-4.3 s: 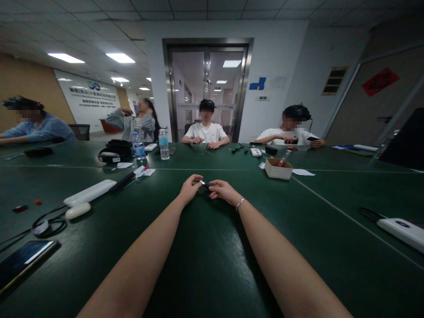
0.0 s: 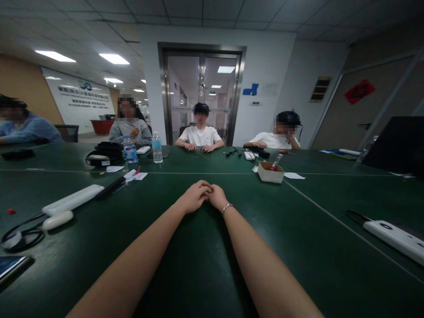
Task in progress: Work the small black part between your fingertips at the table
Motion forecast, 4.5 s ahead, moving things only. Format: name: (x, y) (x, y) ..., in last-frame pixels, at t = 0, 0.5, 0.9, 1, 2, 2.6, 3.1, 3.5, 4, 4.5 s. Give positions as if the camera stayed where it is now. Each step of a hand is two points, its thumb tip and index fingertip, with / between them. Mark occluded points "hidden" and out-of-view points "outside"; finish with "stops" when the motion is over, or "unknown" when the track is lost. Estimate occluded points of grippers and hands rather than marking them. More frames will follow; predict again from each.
left hand: (227, 201)/(234, 197) (223, 195)/(227, 194) (220, 195)/(220, 193) (220, 194)/(219, 193) (221, 195)/(220, 193) (221, 194)/(220, 193) (221, 194)/(220, 193) (220, 193)/(220, 194) stops

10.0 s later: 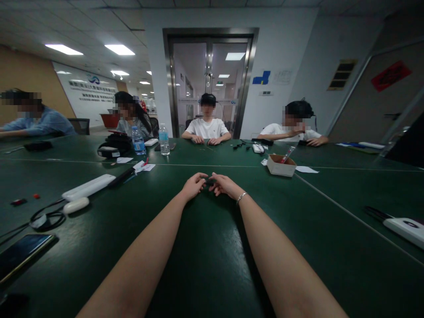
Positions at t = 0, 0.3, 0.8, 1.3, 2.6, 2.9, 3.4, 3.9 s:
right hand: (232, 179)/(229, 183) (230, 184)/(232, 178) (232, 181)/(231, 182) (232, 187)/(233, 178) (233, 184)/(233, 179) (234, 188)/(235, 175) (233, 183)/(232, 181) (230, 191)/(230, 185)

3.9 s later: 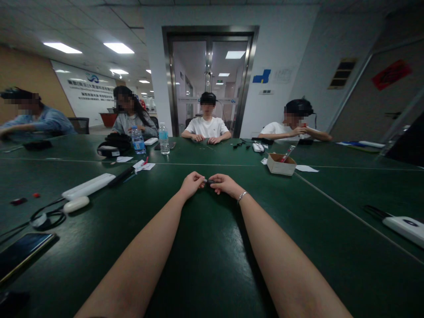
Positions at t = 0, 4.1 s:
small black plastic part: (210, 182) (202, 179)
right hand: (230, 190)/(230, 184) (281, 183)/(271, 172)

